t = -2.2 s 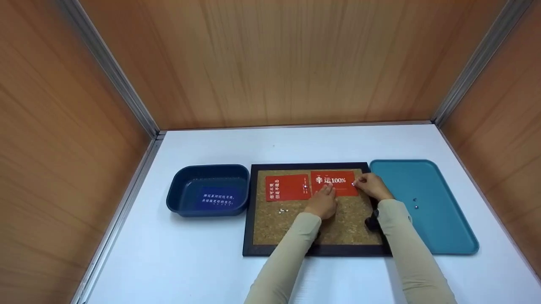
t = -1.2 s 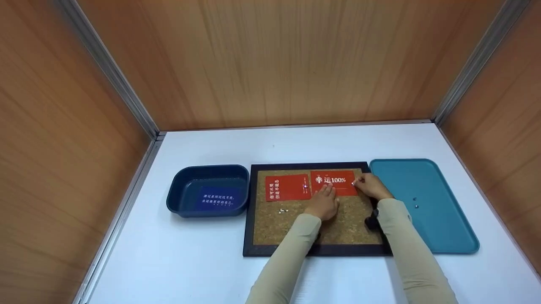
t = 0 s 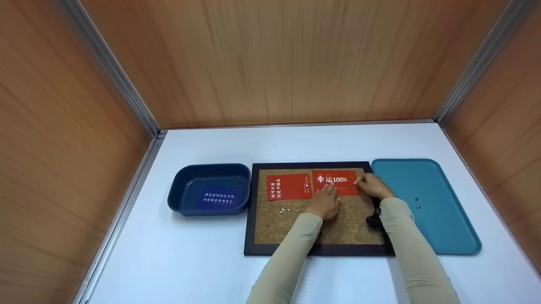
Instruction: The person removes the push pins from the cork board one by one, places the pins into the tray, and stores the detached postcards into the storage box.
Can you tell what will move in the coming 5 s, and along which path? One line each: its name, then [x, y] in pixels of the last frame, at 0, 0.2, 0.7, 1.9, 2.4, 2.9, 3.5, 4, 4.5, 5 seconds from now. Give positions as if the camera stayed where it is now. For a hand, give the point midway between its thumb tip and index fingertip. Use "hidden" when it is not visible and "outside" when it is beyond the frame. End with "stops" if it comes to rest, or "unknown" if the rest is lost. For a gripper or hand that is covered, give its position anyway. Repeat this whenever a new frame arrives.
silver push pin: [355, 183] [355, 183] [355, 183] [365, 184] [372, 183] [383, 186] [400, 190] [409, 196] [417, 201] [418, 202]
right hand: [352, 183] [351, 183] [352, 184] [361, 183] [370, 183] [380, 185] [397, 189] [407, 196] [415, 202] [416, 203]

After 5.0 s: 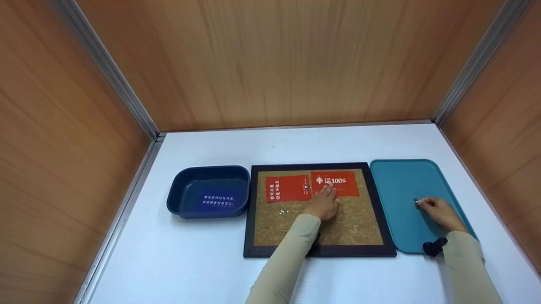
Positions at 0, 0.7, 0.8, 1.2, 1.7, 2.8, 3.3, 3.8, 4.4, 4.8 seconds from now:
right hand: [415, 204] [415, 205] [416, 205] [416, 205] [416, 204] [405, 185] [387, 180] [370, 177] [360, 177] [357, 178]

